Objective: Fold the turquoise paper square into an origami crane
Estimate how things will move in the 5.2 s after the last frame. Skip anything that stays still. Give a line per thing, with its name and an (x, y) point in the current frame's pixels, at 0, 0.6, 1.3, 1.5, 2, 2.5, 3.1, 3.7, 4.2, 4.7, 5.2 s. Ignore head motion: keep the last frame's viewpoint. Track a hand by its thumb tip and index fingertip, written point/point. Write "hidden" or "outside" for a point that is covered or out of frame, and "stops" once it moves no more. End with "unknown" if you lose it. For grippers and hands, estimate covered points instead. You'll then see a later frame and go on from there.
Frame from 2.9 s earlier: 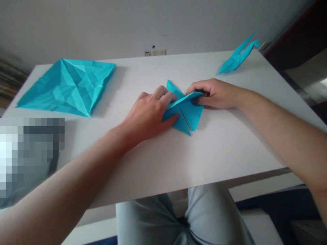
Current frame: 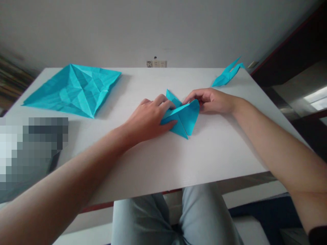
left hand: (171, 119)/(173, 109) (170, 120)/(170, 107) (167, 107)/(162, 113) (166, 113)/(166, 106) (171, 121)/(169, 105) (164, 108)/(165, 103) (167, 107)/(163, 110) (169, 109)/(165, 108) (169, 111)/(168, 105) (169, 112)/(167, 108) (168, 111)/(168, 108)
right hand: (190, 114)/(186, 106) (186, 104)/(185, 104) (181, 105)/(182, 107) (179, 98)/(184, 107) (180, 90)/(185, 107) (188, 94)/(189, 103) (182, 118)/(182, 109) stops

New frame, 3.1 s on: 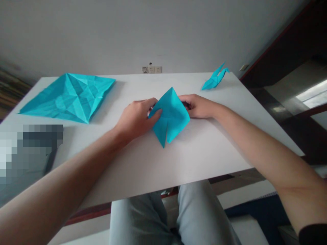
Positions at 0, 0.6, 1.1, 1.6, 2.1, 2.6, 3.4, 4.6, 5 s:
left hand: (159, 111)/(156, 113) (161, 112)/(158, 111) (161, 114)/(161, 108) (161, 115)/(160, 112) (161, 114)/(160, 111) (162, 115)/(160, 113) (163, 117)/(159, 117) (163, 118)/(161, 115) (162, 120)/(162, 114)

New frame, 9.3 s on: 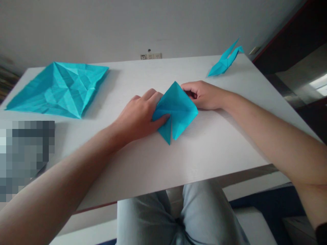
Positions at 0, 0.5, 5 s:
left hand: (162, 114)/(162, 104) (163, 114)/(163, 103) (166, 114)/(170, 101)

